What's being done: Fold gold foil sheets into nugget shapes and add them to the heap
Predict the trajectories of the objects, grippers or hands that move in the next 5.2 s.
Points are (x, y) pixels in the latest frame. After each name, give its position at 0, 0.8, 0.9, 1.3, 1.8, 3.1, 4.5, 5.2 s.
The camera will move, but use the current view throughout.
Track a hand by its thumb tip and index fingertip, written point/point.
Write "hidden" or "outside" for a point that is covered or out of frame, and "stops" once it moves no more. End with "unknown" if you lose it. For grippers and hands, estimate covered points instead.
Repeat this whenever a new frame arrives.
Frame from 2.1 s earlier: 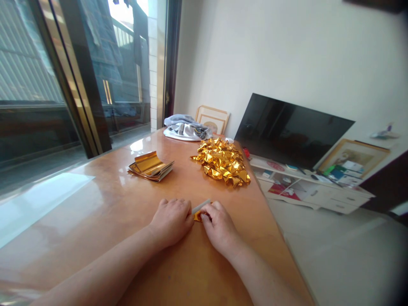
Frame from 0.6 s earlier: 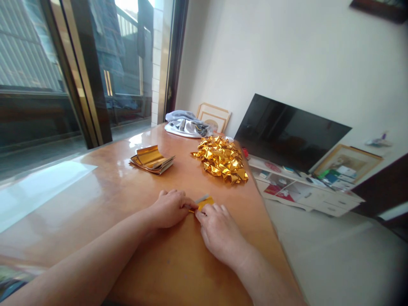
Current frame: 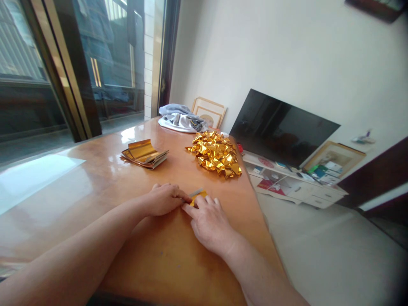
folded gold foil sheet: (197, 197) (198, 198) (198, 198) (197, 200) (197, 199) (199, 206) (201, 203) (196, 204)
left hand: (184, 200)/(192, 203) (184, 201)/(191, 203) (183, 201)/(191, 203) (186, 201)/(191, 204) (186, 199)/(184, 197) (189, 216)/(194, 211) (195, 210)/(193, 215) (184, 207)/(190, 205)
right hand: (194, 217)/(182, 208) (208, 214)/(197, 212) (209, 213)/(200, 213) (208, 195)/(208, 184) (209, 193)/(207, 192) (207, 207)/(207, 198) (210, 215)/(206, 215) (203, 209)/(208, 215)

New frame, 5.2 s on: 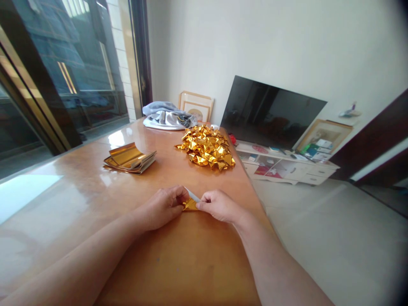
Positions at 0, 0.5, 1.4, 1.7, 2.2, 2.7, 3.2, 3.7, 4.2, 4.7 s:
left hand: (179, 208)/(185, 205) (178, 209)/(185, 207) (180, 208)/(194, 210) (185, 208)/(193, 209) (178, 208)/(189, 206) (182, 205)/(187, 206) (182, 205)/(193, 210) (182, 205)/(191, 208) (180, 206)/(186, 208) (180, 207)/(186, 208)

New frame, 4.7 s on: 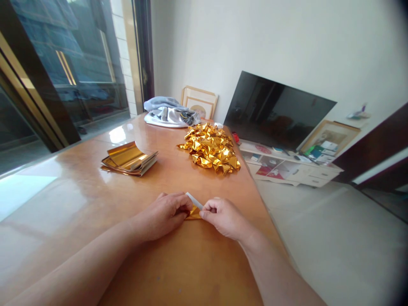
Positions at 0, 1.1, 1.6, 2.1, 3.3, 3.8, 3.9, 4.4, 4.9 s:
left hand: (183, 215)/(189, 216) (185, 214)/(198, 218) (188, 214)/(198, 218) (190, 215)/(198, 218) (189, 215)/(199, 220) (187, 213)/(201, 219) (187, 213)/(201, 219) (187, 213)/(200, 219) (186, 216)/(197, 221)
right hand: (202, 214)/(206, 219) (202, 211)/(206, 219) (203, 212)/(207, 214) (205, 214)/(214, 214) (201, 216)/(207, 216) (196, 216)/(206, 215) (195, 216)/(206, 215) (191, 216)/(205, 213) (208, 204)/(211, 209)

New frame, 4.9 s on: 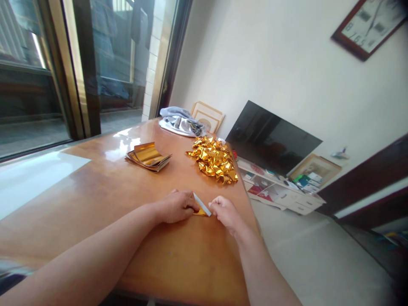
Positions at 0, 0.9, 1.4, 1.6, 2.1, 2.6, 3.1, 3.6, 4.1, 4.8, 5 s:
folded gold foil sheet: (201, 207) (200, 196) (201, 190) (196, 179) (170, 196) outside hidden hidden hidden hidden hidden
left hand: (192, 211)/(199, 217) (196, 205)/(195, 178) (199, 193)/(194, 195) (196, 184)/(190, 185) (171, 207)/(167, 205) outside unknown
right hand: (210, 205)/(212, 209) (208, 203)/(209, 205) (214, 193)/(213, 197) (217, 195)/(215, 199) (214, 215)/(214, 220) unknown

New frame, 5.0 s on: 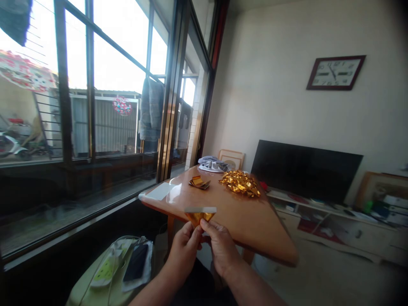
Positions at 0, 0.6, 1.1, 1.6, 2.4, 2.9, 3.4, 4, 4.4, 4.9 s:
folded gold foil sheet: (200, 215) (202, 217) (208, 218) (206, 218) (206, 220) (208, 217) (208, 214) (213, 215) (207, 219) (212, 227)
left hand: (205, 227)/(206, 231) (208, 228)/(207, 238) (213, 232)/(208, 242) (200, 222)/(196, 231) (189, 215)/(193, 223) unknown
right hand: (203, 221)/(198, 230) (226, 206)/(217, 205) (208, 222)/(205, 227) (206, 223)/(202, 231) (206, 225)/(203, 234) (202, 224)/(201, 234) (207, 220)/(201, 233) (213, 224)/(207, 236) (231, 219)/(228, 225) (221, 226)/(217, 219)

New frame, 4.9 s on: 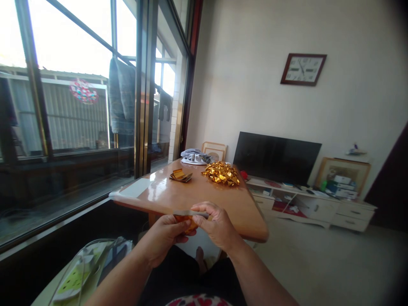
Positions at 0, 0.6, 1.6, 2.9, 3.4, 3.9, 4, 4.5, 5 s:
folded gold foil sheet: (187, 219) (186, 219) (186, 221) (190, 215) (192, 215) (187, 216) (187, 219) (191, 228) (193, 230)
left hand: (193, 222)/(197, 222) (192, 219)/(196, 219) (187, 213)/(194, 218) (183, 212)/(185, 214) (178, 211)/(183, 216) (193, 221)/(191, 214) (197, 224)/(194, 226) (196, 223)/(193, 230) (197, 223)/(193, 232)
right hand: (196, 217)/(192, 211) (198, 218)/(192, 216) (198, 219)/(193, 209) (206, 209)/(203, 215) (208, 209)/(205, 215) (199, 215)/(197, 222) (199, 216)/(197, 223) (200, 218)/(198, 222) (202, 218)/(202, 224)

